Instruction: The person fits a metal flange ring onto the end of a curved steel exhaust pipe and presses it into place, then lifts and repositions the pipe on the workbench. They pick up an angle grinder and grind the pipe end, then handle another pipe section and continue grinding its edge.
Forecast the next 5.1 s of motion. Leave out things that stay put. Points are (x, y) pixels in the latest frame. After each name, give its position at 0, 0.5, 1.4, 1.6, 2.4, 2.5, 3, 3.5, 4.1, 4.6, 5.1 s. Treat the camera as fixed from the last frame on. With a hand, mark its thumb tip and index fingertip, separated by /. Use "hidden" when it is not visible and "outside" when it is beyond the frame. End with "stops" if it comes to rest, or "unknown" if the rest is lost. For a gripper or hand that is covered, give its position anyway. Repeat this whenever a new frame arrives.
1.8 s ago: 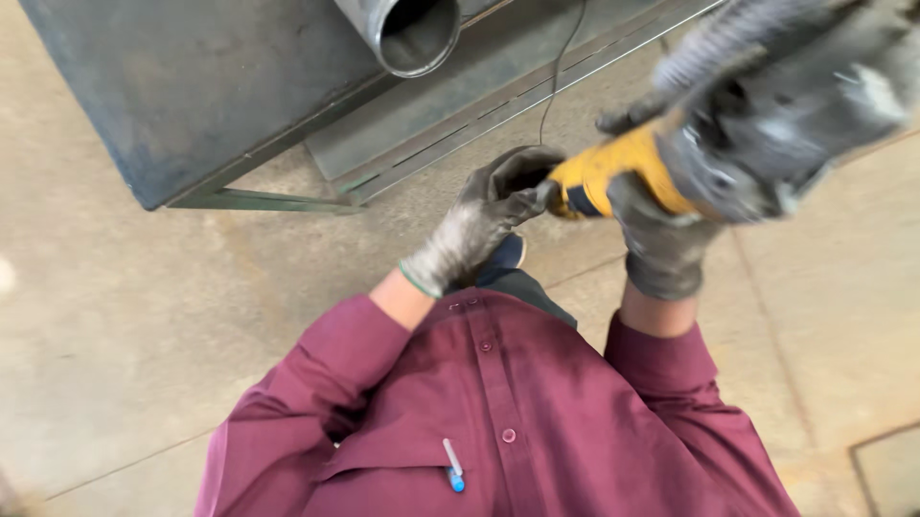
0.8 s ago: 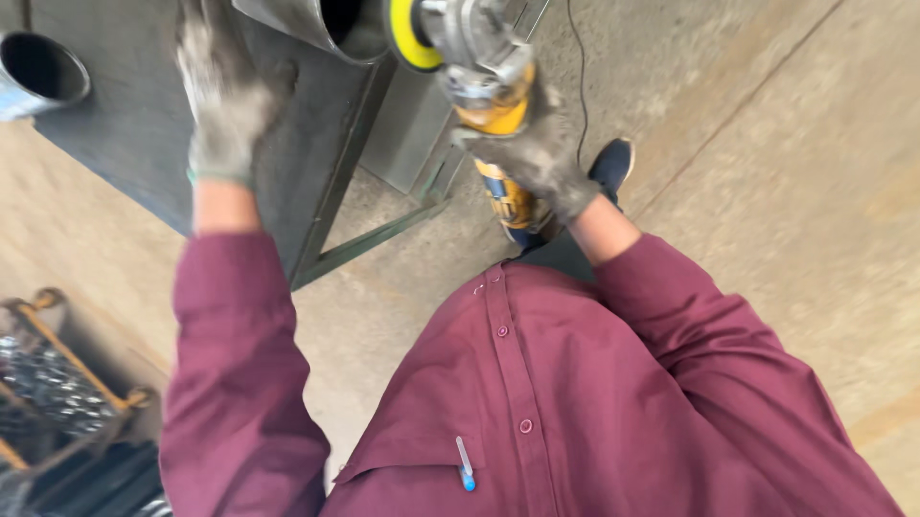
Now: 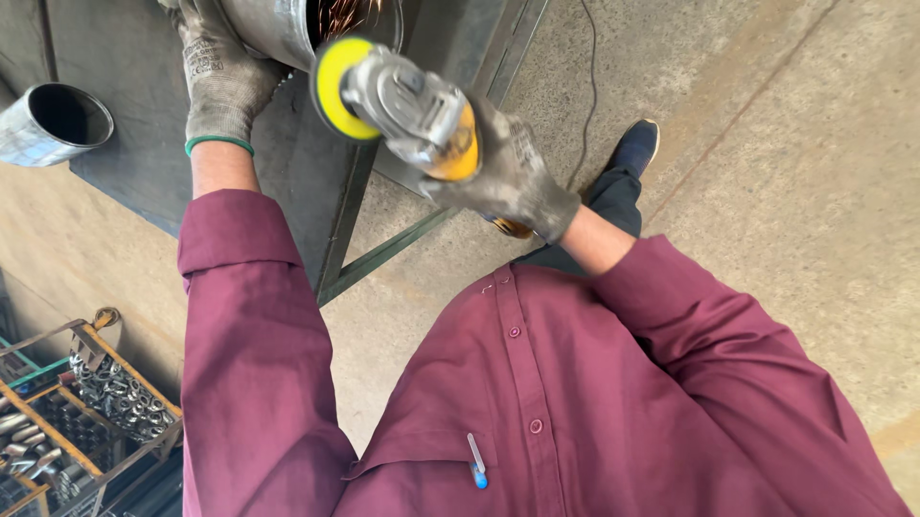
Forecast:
yellow angle grinder: (443, 141) (425, 119) (439, 131) (448, 144) (431, 92) (449, 83) (469, 76) (479, 84) (480, 110) (485, 117) (460, 171)
curved steel pipe with beaded end: (287, 22) (265, 31) (270, 42) (273, 41) (265, 31) (264, 30) (267, 25) (269, 27) (267, 29) (269, 40) (261, 39)
right hand: (417, 189)/(438, 87) (406, 169)/(433, 69) (418, 187)/(446, 94) (443, 170)/(441, 109) (409, 135)/(445, 29) (420, 133)/(439, 43) (436, 113)/(481, 28) (446, 137)/(501, 43) (445, 152)/(465, 83) (444, 165)/(449, 98) (493, 161)/(439, 131)

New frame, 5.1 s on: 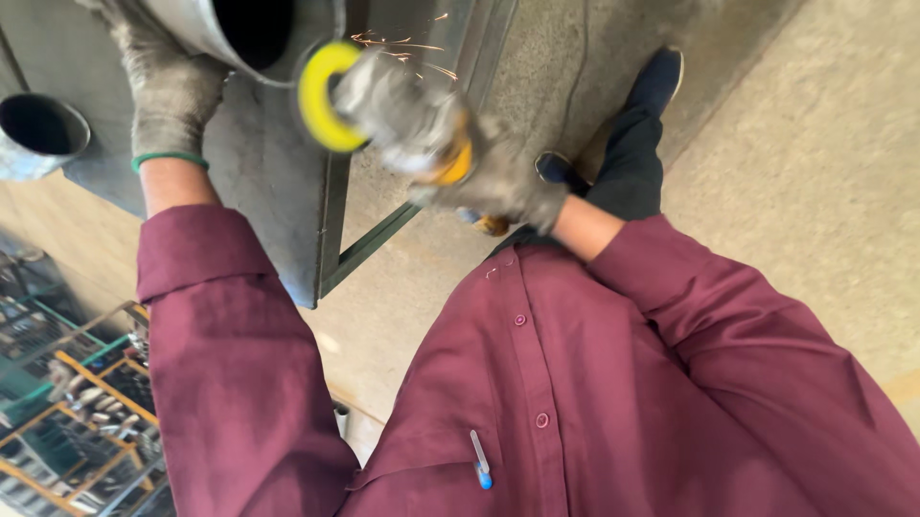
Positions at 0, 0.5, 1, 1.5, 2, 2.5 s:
yellow angle grinder: (437, 146) (454, 68) (448, 140) (538, 20) outside outside
curved steel pipe with beaded end: (198, 22) (215, 23) (218, 21) outside stops
left hand: (236, 46)/outside (251, 43)/outside (251, 44)/outside (502, 191)/(459, 136) (529, 169)/(539, 131) outside
right hand: (470, 133)/(411, 101) (425, 109)/(421, 42) (465, 136)/(432, 87) (514, 30)/(498, 9) outside outside

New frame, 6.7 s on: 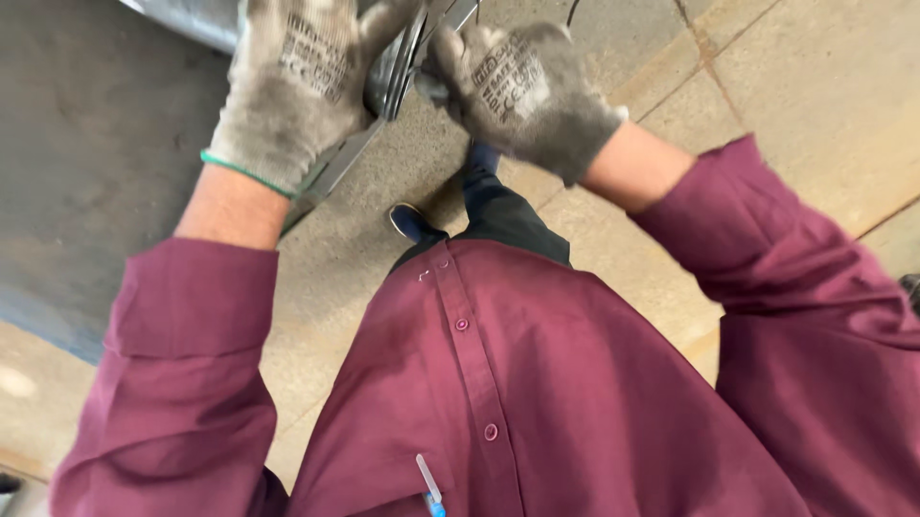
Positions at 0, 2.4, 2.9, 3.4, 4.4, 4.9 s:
curved steel pipe with beaded end: hidden outside (186, 18) (199, 36) (179, 19) outside
red-handled deburring tool: (428, 79) hidden hidden hidden hidden outside

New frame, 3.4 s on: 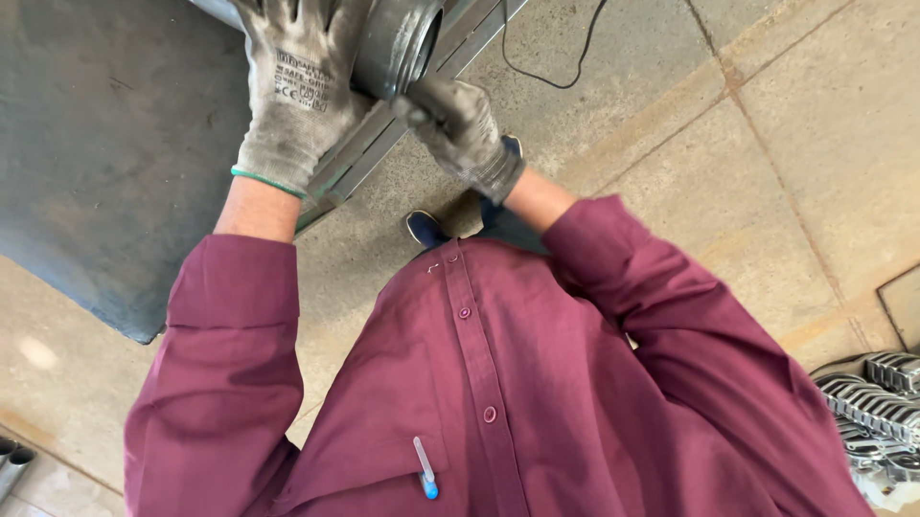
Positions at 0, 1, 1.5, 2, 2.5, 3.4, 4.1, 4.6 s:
curved steel pipe with beaded end: (237, 11) outside outside hidden outside outside hidden hidden
left hand: (359, 84)/outside (367, 85)/outside (422, 81)/(424, 10) (247, 89)/outside outside outside (197, 178)/(140, 149) (245, 62)/(189, 16)
right hand: (407, 111)/(406, 96) (431, 109)/(420, 115) (449, 28)/outside (279, 10)/outside outside outside (335, 0)/outside outside

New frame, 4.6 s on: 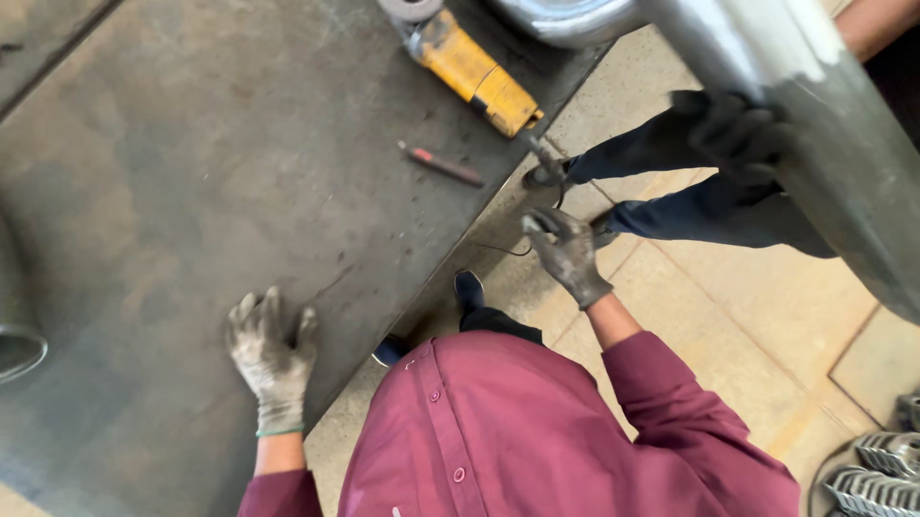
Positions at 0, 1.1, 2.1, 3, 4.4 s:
yellow angle grinder: (463, 65) (463, 65) (463, 65) (463, 65) (448, 50)
curved steel pipe with plain end: hidden hidden outside (331, 79) (300, 186)
left hand: (310, 313)/(274, 292) (290, 296)/(245, 284) (290, 294)/(249, 278) (289, 293)/(249, 277) (363, 306)/(326, 298)
right hand: (525, 225)/(529, 210) (574, 229)/(566, 212) outside (478, 123)/(490, 103) (450, 83)/(464, 31)

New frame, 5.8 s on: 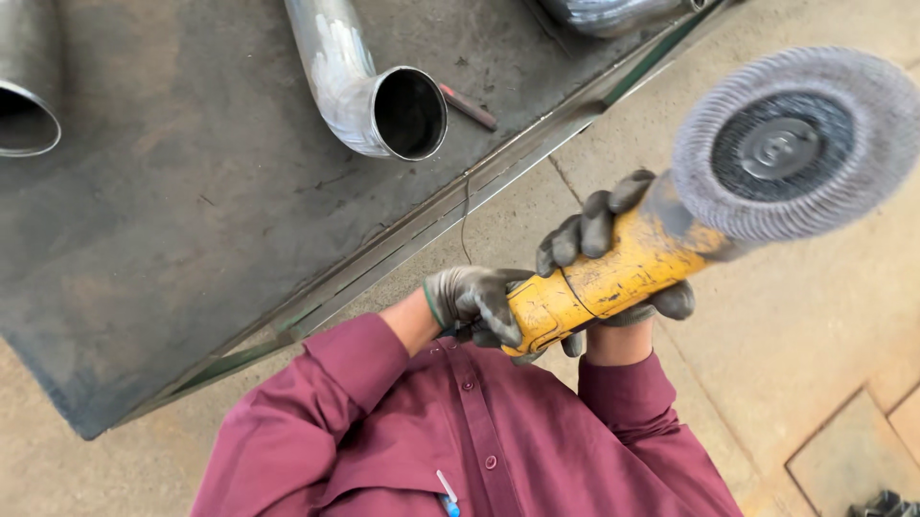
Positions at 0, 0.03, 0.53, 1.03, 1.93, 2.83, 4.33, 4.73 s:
yellow angle grinder: (661, 241) (669, 238) (665, 146) (584, 129) (498, 130) (536, 123) (553, 43) (583, 79)
curved steel pipe with plain end: (342, 72) (342, 72) (342, 72) (342, 72) (352, 65) (355, 73) (353, 71) (363, 69)
left hand: (511, 344)/(552, 343) (512, 338)/(558, 340) (541, 222)/(544, 203) (415, 212)/(395, 178) (392, 150)/(358, 77) (395, 165)/(357, 78) (404, 169)/(357, 77) (409, 166)/(360, 76)
right hand: (680, 310)/(618, 209) (685, 311)/(625, 209) (604, 187)/(652, 135) (531, 194)/(560, 147) (460, 234)/(468, 156) (491, 234)/(500, 162) (497, 170)/(516, 92) (508, 199)/(526, 118)

